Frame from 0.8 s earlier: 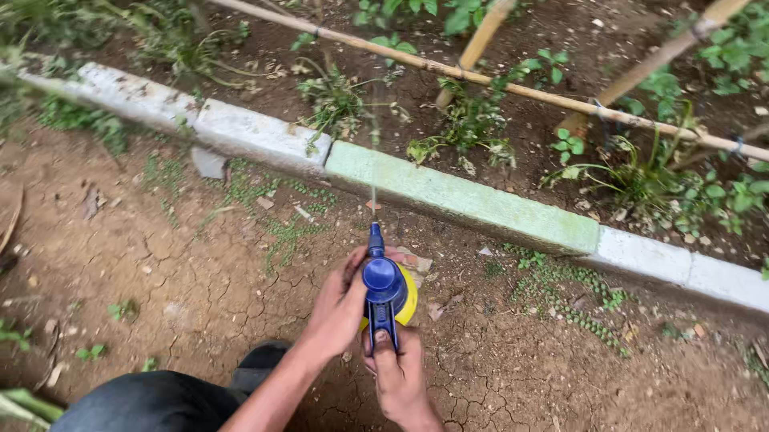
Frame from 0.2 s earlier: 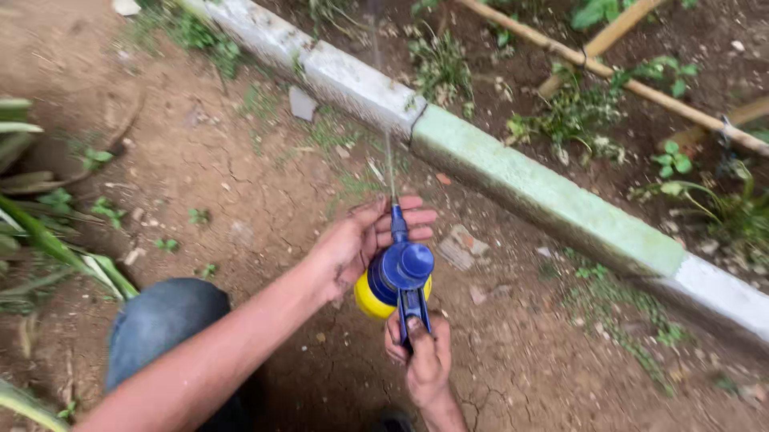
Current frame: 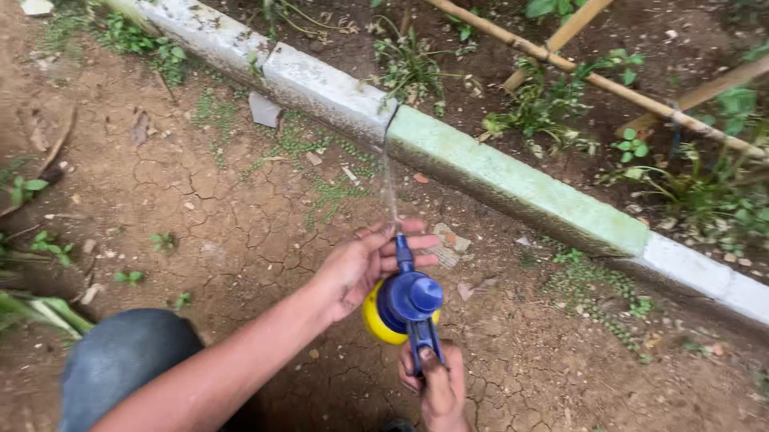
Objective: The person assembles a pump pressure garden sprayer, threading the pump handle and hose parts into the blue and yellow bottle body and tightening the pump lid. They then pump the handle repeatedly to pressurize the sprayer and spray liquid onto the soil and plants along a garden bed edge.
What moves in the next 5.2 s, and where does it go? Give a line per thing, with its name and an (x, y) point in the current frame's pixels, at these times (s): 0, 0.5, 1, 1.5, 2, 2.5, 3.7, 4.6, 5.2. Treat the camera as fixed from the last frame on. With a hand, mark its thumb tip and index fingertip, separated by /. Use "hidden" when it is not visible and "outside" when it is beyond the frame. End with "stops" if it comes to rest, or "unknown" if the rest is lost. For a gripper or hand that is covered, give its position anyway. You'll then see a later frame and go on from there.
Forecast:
blue and yellow pump sprayer: (405, 305) (365, 252) (342, 249) (366, 250) (348, 244) (358, 243) (359, 248) stops
left hand: (387, 225)/(420, 226) (325, 174)/(355, 173) (302, 175)/(328, 173) (319, 199)/(347, 194) (314, 206)/(329, 202) (341, 193)/(363, 186) (330, 183)/(357, 179) (329, 184)/(345, 188) (325, 193)/(344, 186)
right hand: (423, 351)/(404, 362) (386, 307)/(379, 317) (372, 293)/(360, 313) (394, 298)/(389, 321) (370, 287)/(364, 317) (374, 284)/(360, 307) (371, 287)/(361, 312) (362, 290)/(354, 318) (364, 287)/(355, 315)

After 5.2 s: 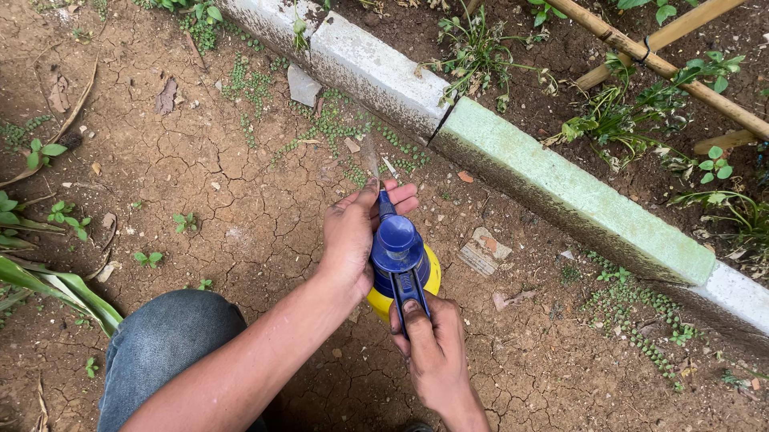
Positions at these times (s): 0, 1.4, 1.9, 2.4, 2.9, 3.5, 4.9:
blue and yellow pump sprayer: (400, 258) (414, 252) (418, 254) (415, 257) (411, 254) (407, 258) (458, 246)
left hand: (371, 190)/(392, 185) (392, 195)/(423, 194) (398, 203)/(423, 197) (405, 204)/(423, 199) (380, 194)/(413, 188) (378, 176)/(401, 178) (444, 236)/(453, 223)
right hand: (410, 302)/(397, 330) (432, 301)/(417, 314) (434, 299)/(414, 324) (431, 295)/(413, 319) (430, 295)/(412, 321) (426, 305)/(412, 313) (450, 281)/(427, 292)

